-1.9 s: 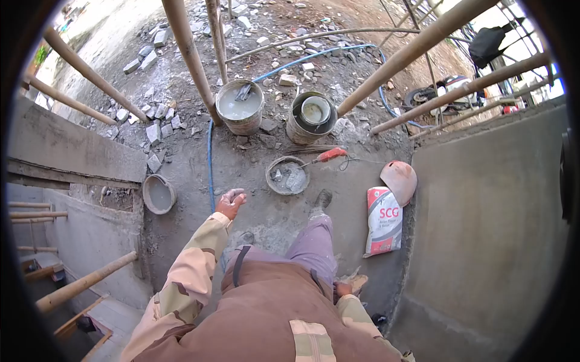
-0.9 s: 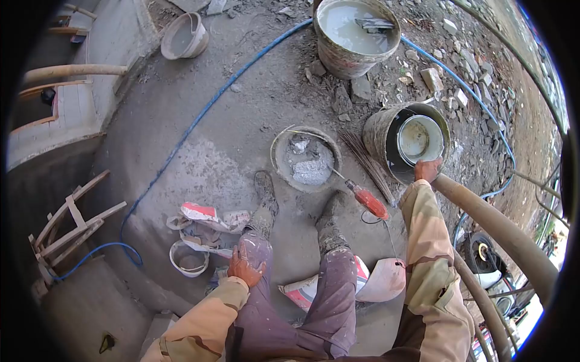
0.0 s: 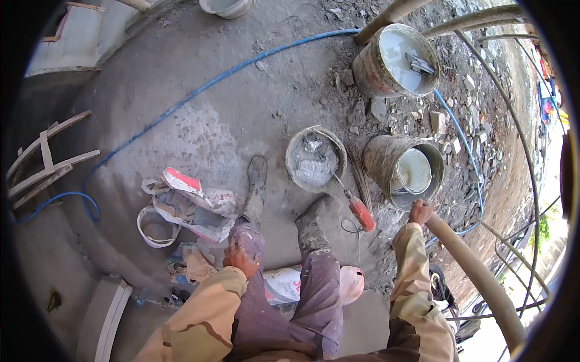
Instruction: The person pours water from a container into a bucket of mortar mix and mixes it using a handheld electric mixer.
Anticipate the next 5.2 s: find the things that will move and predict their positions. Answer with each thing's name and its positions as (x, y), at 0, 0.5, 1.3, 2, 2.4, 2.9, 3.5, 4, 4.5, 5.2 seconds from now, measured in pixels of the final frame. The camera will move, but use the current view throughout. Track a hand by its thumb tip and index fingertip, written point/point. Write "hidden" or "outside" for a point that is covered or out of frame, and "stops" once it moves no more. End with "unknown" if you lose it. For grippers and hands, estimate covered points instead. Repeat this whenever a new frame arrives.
red electric hand mixer: (359, 211) (360, 212) (340, 181) (324, 185) (327, 187) (326, 192) (341, 173) (341, 171) (340, 164) (337, 163)
right hand: (419, 203)/(431, 199) (357, 228)/(363, 218) (333, 190)/(337, 187) (318, 203)/(333, 181) (323, 204)/(334, 183) (325, 213)/(338, 186) (340, 191)/(349, 170) (338, 189)/(348, 170) (340, 182)/(349, 166) (334, 180)/(344, 164)

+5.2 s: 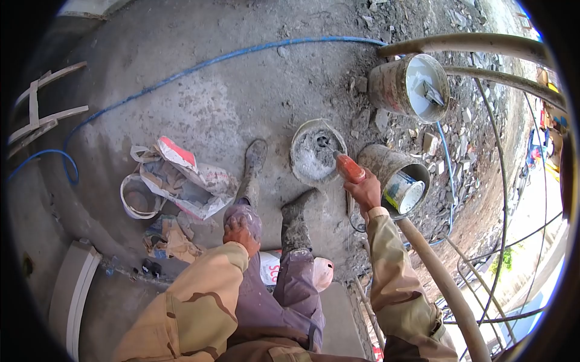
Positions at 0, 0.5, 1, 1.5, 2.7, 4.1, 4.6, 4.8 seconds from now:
red electric hand mixer: (350, 168) (350, 169) (348, 170) (337, 186) (326, 183) (343, 198) (333, 206) (335, 206)
right hand: (346, 184)/(355, 170) (345, 182)/(349, 175) (343, 184)/(346, 179) (332, 200)/(338, 194) (320, 200)/(335, 183) (341, 215)/(350, 200) (327, 224)/(338, 209) (328, 223)/(339, 209)

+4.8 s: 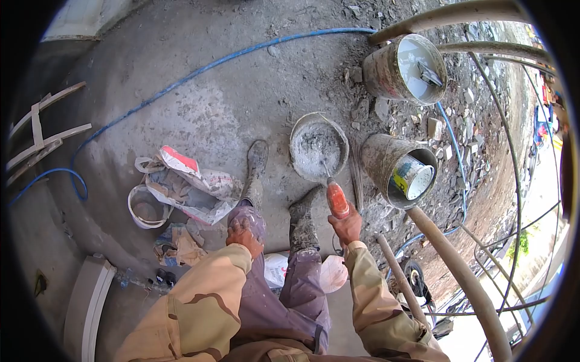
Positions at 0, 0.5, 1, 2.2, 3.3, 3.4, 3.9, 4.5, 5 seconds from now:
red electric hand mixer: (337, 199) (335, 201) (335, 201) (332, 202) (306, 180) stops
small white paint pail with colorful label: (413, 177) (413, 177) (413, 177) (413, 177) (413, 177) (416, 177) (421, 182) (389, 192) (376, 190)
right hand: (331, 217)/(342, 202) (329, 220)/(339, 208) (328, 219)/(335, 212) (323, 219)/(328, 214) (410, 198)/(404, 202) (420, 193)/(410, 197) (430, 199)/(444, 193) (389, 179)/(388, 167) (358, 165)/(360, 165)

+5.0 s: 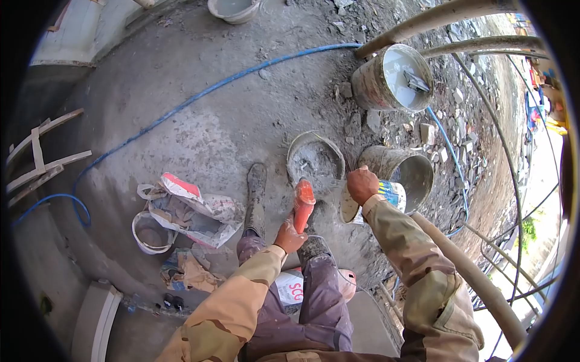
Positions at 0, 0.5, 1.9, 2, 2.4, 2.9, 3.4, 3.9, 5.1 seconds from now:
red electric hand mixer: (304, 198) (305, 199) (321, 207) (330, 205) (335, 199) (329, 192) (324, 198) (342, 207) (344, 194)
small white paint pail with colorful label: (373, 201) (362, 204) (410, 191) stops
left hand: (303, 233)/(302, 210) (305, 233)/(302, 209) (321, 241)/(313, 215) (328, 236)/(322, 214) (275, 252)/(260, 229) (261, 256)/(247, 235) (259, 251)/(248, 235) (263, 246)/(255, 236) (268, 246)/(255, 234)
right hand: (354, 179)/(356, 179) (346, 177)/(347, 176) (373, 222)/(382, 211) (327, 226)/(339, 209) (324, 208)/(329, 204) (330, 209)/(338, 194) (330, 217)/(334, 198) (349, 223)/(350, 207) (354, 213)/(354, 194)

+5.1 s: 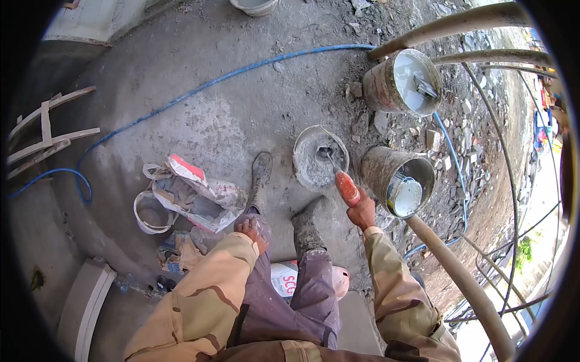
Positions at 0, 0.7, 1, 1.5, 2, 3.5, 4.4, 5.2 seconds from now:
red electric hand mixer: (346, 187) (340, 199) (332, 205) (326, 210) (317, 210) (322, 187) (341, 213) (325, 225)
left hand: (267, 232)/(256, 219) (321, 192)/(314, 197) (337, 185)/(337, 194) (331, 193)/(334, 202) (320, 193)/(323, 202) (325, 171)/(328, 181) (344, 196)/(348, 205) (327, 206)/(332, 216)
right hand: (354, 206)/(356, 188) (344, 215)/(349, 199) (336, 222)/(344, 202) (333, 230)/(340, 208) (324, 230)/(332, 209) (329, 205)/(339, 185) (346, 231)/(355, 209) (329, 244)/(338, 222)

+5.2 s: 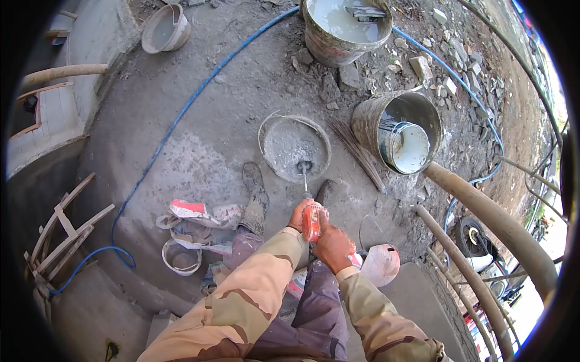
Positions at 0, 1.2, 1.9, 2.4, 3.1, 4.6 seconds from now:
red electric hand mixer: (312, 221) (303, 218) (291, 222) (286, 219) (285, 218) (289, 228)
left hand: (310, 198)/(320, 206) (300, 195)/(312, 204) (290, 199)/(302, 208) (286, 198)/(297, 206) (284, 196)/(296, 204) (290, 207)/(300, 216)
right hand: (322, 242)/(324, 213) (311, 239)/(315, 209) (300, 243)/(304, 214) (294, 242)/(299, 211) (292, 240)/(297, 209) (296, 250)/(302, 219)

